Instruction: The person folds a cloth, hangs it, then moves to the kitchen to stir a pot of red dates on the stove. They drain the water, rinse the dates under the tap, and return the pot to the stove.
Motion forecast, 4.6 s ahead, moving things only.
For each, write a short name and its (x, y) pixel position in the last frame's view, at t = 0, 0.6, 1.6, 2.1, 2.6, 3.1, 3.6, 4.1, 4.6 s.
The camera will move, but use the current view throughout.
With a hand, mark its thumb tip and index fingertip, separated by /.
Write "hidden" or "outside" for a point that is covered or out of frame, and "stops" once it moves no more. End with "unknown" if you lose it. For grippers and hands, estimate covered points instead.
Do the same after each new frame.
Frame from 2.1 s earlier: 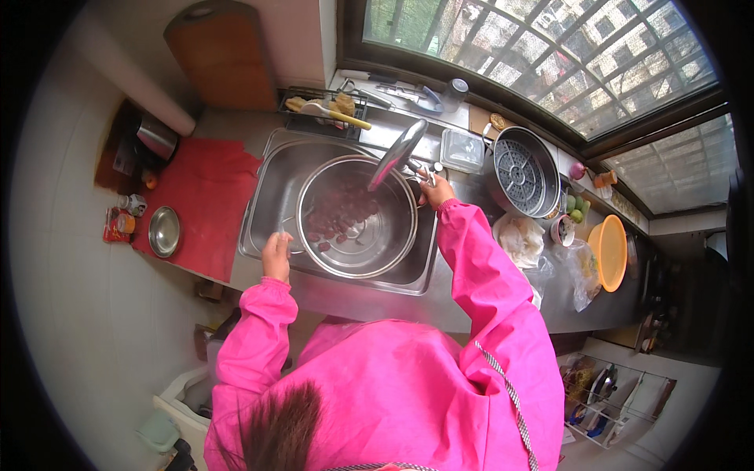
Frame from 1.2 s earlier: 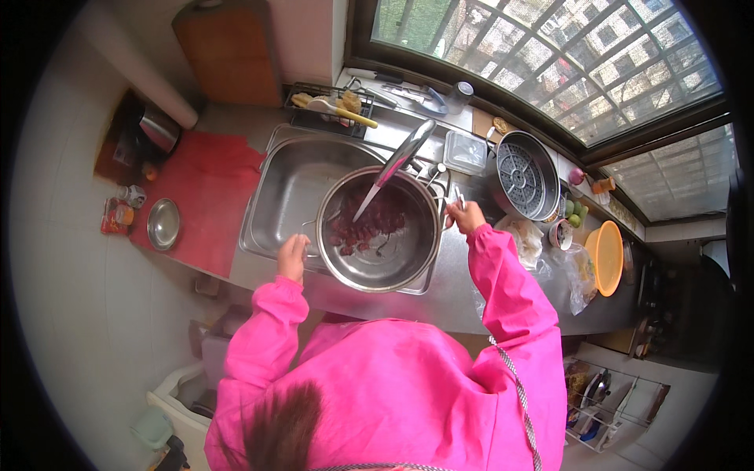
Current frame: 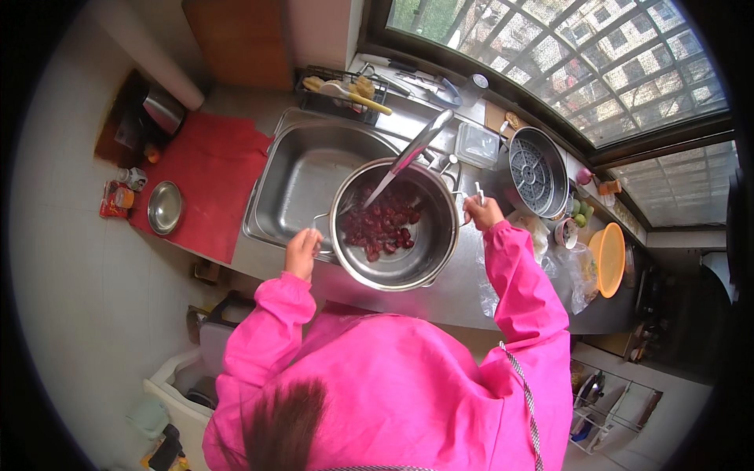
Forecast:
steel two-handled pot of red dates: (394, 225) (367, 224) (367, 218) (376, 215) (373, 211) (370, 212) stops
pair of white chopsticks: (479, 195) (452, 195) (448, 191) (456, 189) (451, 185) (447, 186) (445, 185) (437, 180) (437, 181)
left hand: (309, 232)/(315, 243) (290, 233)/(297, 242) (298, 222)/(305, 231) (302, 224)/(307, 234) (300, 221)/(306, 230) (300, 221)/(305, 229) (298, 219)/(303, 228) stops
right hand: (462, 199)/(460, 210) (441, 194)/(440, 205) (443, 189)/(443, 201) (441, 188)/(442, 200) (439, 186)/(439, 198) (435, 187)/(436, 198) (433, 186)/(433, 195) (425, 185)/(421, 177) (427, 184)/(422, 174)

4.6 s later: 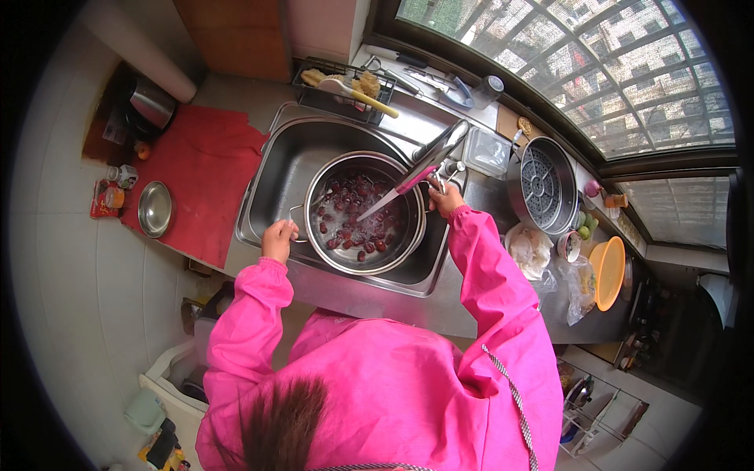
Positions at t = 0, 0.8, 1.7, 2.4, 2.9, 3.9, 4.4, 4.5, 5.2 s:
steel two-handled pot of red dates: (365, 213) (376, 209) (374, 253) (380, 244) (382, 238) (510, 370) (538, 410) (543, 411) (594, 388)
pair of white chopsticks: (442, 186) (455, 173) (458, 195) (461, 191) (463, 195) (549, 376) (544, 431) (545, 435) (592, 407)
left hand: (290, 222)/(295, 232) (300, 223)/(307, 233) (293, 284)/(303, 291) (300, 273)/(309, 280) (300, 257)/(308, 267) (482, 350)/(474, 355) (546, 386)/(538, 391) (554, 386)/(547, 391) (605, 367)/(601, 370)
right hand: (431, 190)/(427, 178) (441, 178)/(436, 165) (444, 204)/(440, 212) (447, 197)/(443, 205) (452, 200)/(449, 209) (544, 373)/(536, 375) (544, 426)/(539, 426) (546, 429)/(541, 428) (592, 404)/(588, 404)

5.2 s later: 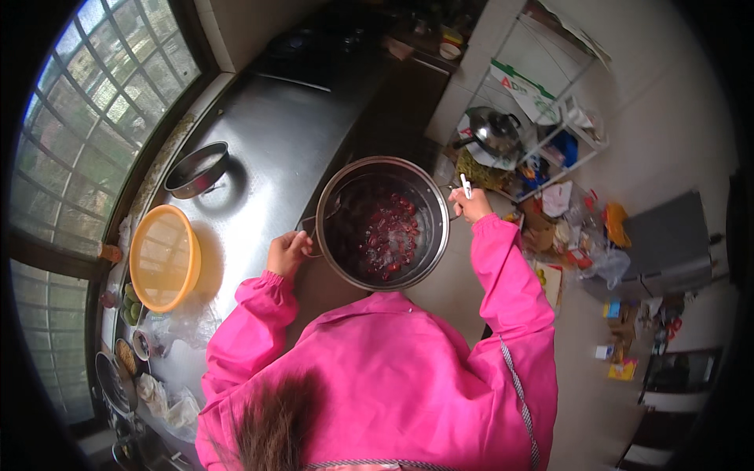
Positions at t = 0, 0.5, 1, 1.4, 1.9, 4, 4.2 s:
steel two-handled pot of red dates: (382, 224) (380, 131) (327, 48) (291, 36) (288, 37) (291, 27) (291, 25)
pair of white chopsticks: (467, 188) (435, 82) (366, 5) outside (308, 3) (355, 45) (353, 48)
left hand: (302, 231)/(308, 244) (315, 141)/(324, 150) (276, 54)/(284, 60) (252, 47)/(260, 52) (252, 49)/(259, 54) (251, 53)/(255, 60) (250, 54)/(256, 60)
right hand: (453, 193)/(451, 203) (427, 88)/(428, 96) (361, 11)/(362, 17) (313, 5)/(316, 9) (305, 9)/(309, 14) (356, 48)/(345, 44) (354, 51)/(344, 47)

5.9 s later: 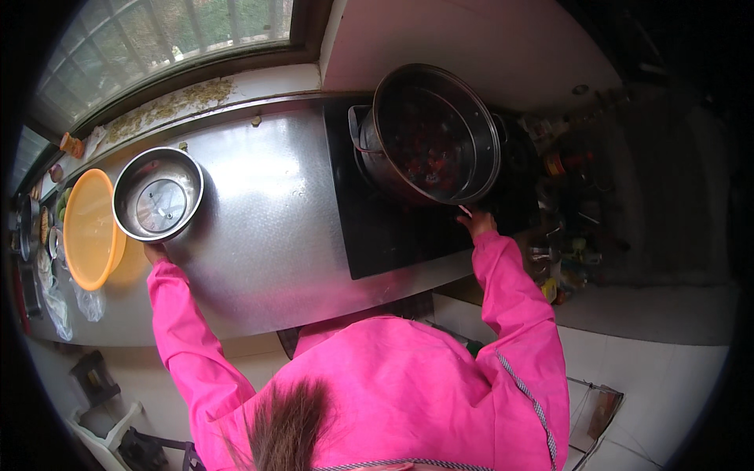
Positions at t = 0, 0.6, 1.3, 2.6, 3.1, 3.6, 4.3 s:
pair of white chopsticks: (469, 214) (508, 234) (490, 237) (513, 173) (515, 176) (484, 208) (465, 211)
left hand: (150, 231)/(149, 225) (154, 218)/(157, 212) (153, 226)/(158, 222) (350, 103)/(348, 118) (346, 107)/(344, 121) (342, 110)/(341, 125) (231, 240)/(243, 251)
right hand: (459, 219)/(466, 206) (511, 187)/(499, 200) (496, 181)/(489, 200) (504, 133)/(501, 140) (504, 133)/(500, 139) (474, 209)/(478, 198) (457, 218)/(463, 204)

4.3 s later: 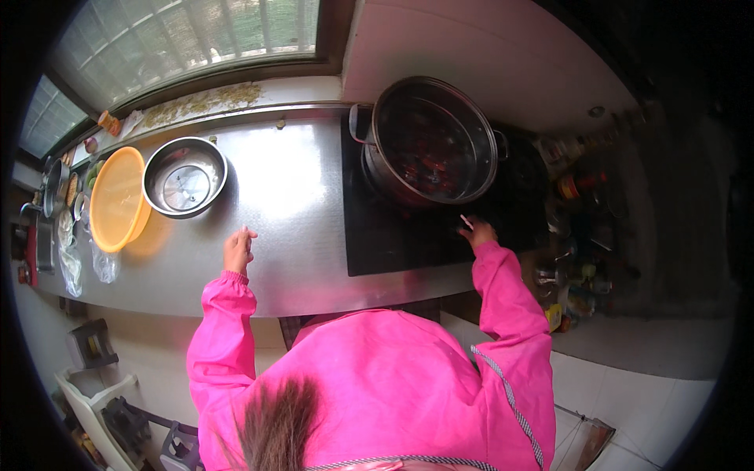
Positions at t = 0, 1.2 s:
pair of white chopsticks: (470, 226) (421, 244)
domed steel pot lid: (185, 178) (227, 198)
left hand: (244, 226)/(254, 238) (202, 251)/(212, 243)
right hand: (461, 232)/(468, 219) (405, 246)/(399, 246)

